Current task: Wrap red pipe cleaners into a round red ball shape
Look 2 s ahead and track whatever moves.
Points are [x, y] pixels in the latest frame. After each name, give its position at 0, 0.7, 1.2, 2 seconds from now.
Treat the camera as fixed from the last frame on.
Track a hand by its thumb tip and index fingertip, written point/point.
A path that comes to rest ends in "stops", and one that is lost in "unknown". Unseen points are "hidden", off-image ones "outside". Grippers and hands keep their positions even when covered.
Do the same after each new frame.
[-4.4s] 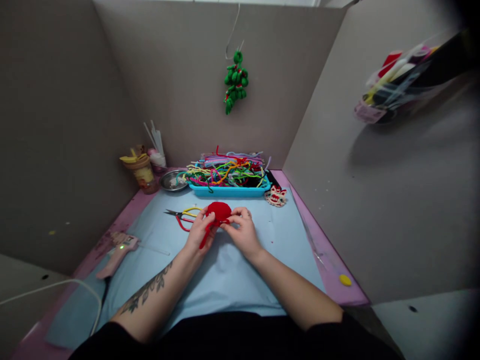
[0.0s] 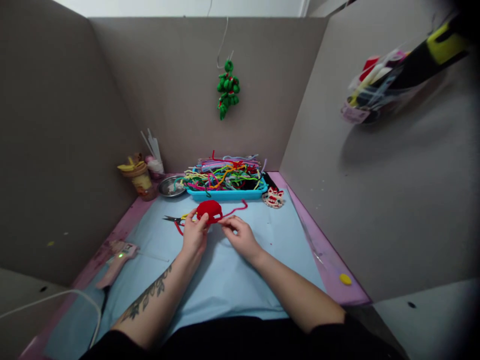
red pipe cleaner ball: [209, 212] [216, 213] [216, 212] [219, 216]
left hand: [208, 213]/[198, 209] [216, 218]/[204, 212] [217, 219]/[205, 212] [219, 221]/[209, 214]

